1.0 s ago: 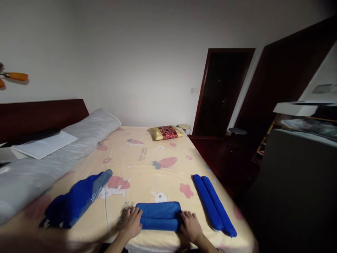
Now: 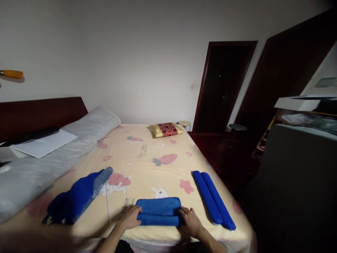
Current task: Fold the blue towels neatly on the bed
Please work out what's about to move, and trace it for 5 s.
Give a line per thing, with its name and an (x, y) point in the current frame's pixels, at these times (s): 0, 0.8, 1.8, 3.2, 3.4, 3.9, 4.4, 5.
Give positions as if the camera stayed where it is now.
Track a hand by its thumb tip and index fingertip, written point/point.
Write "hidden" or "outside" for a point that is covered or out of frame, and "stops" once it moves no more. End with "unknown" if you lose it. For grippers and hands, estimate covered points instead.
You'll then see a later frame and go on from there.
left hand: (138, 223)/(142, 215) (140, 215)/(148, 209) (139, 221)/(145, 215) (142, 226)/(152, 213) (141, 225)/(147, 211) (141, 216)/(147, 207) (143, 225)/(158, 212) (136, 216)/(143, 210)
right hand: (184, 228)/(177, 210) (178, 244)/(165, 222) (184, 223)/(181, 212) (178, 230)/(169, 214) (181, 225)/(173, 213) (182, 218)/(175, 209) (179, 236)/(166, 215) (180, 222)/(176, 209)

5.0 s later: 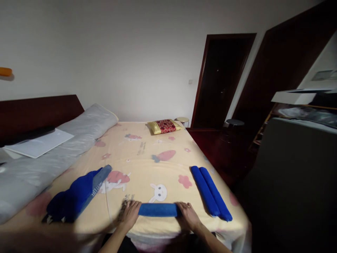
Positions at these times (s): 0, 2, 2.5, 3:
small lighter blue towel: (159, 209) (182, 179) (208, 185) hidden
left hand: (136, 212)/(142, 206) (149, 231)/(153, 211) (146, 229)/(151, 216) (146, 229)/(151, 217)
right hand: (179, 215)/(175, 204) (191, 164)/(188, 161) (222, 201)/(211, 191) unknown

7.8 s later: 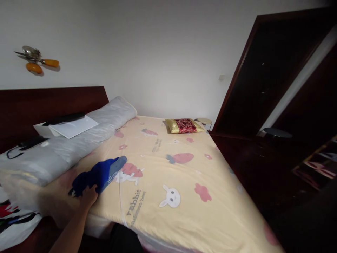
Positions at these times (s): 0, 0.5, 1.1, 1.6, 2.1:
large royal blue towel: (96, 176) (90, 169) (177, 195) (186, 215) (182, 222)
left hand: (95, 191)/(97, 187) (84, 164)/(82, 163) (163, 184)/(160, 180) (178, 210)/(177, 209) unknown

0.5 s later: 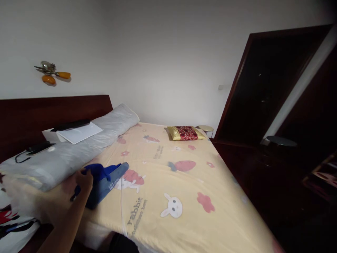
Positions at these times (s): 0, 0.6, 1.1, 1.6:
large royal blue towel: (94, 174) (179, 202) (188, 223) (184, 230)
left hand: (88, 169)/(86, 168) (164, 190)/(162, 186) (180, 217)/(179, 217) unknown

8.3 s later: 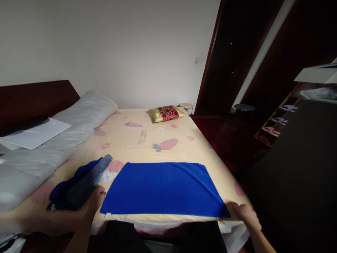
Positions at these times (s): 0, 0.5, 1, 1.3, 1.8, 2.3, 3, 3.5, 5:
right hand: (232, 205)/(239, 209) (211, 183)/(214, 184) (204, 167)/(208, 168) (205, 164)/(207, 163) (190, 166)/(190, 163) (156, 175)/(155, 167) (175, 172)/(175, 165) (197, 173)/(200, 167) (193, 189)/(197, 181)

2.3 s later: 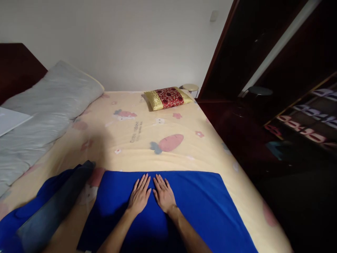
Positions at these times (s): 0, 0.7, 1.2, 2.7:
left hand: (150, 189)/(152, 177) (143, 187)/(143, 174) (117, 181)/(114, 172) (113, 211)/(114, 196)
right hand: (154, 189)/(153, 177) (179, 185)/(180, 174) (208, 185)/(211, 174) (203, 208)/(208, 195)

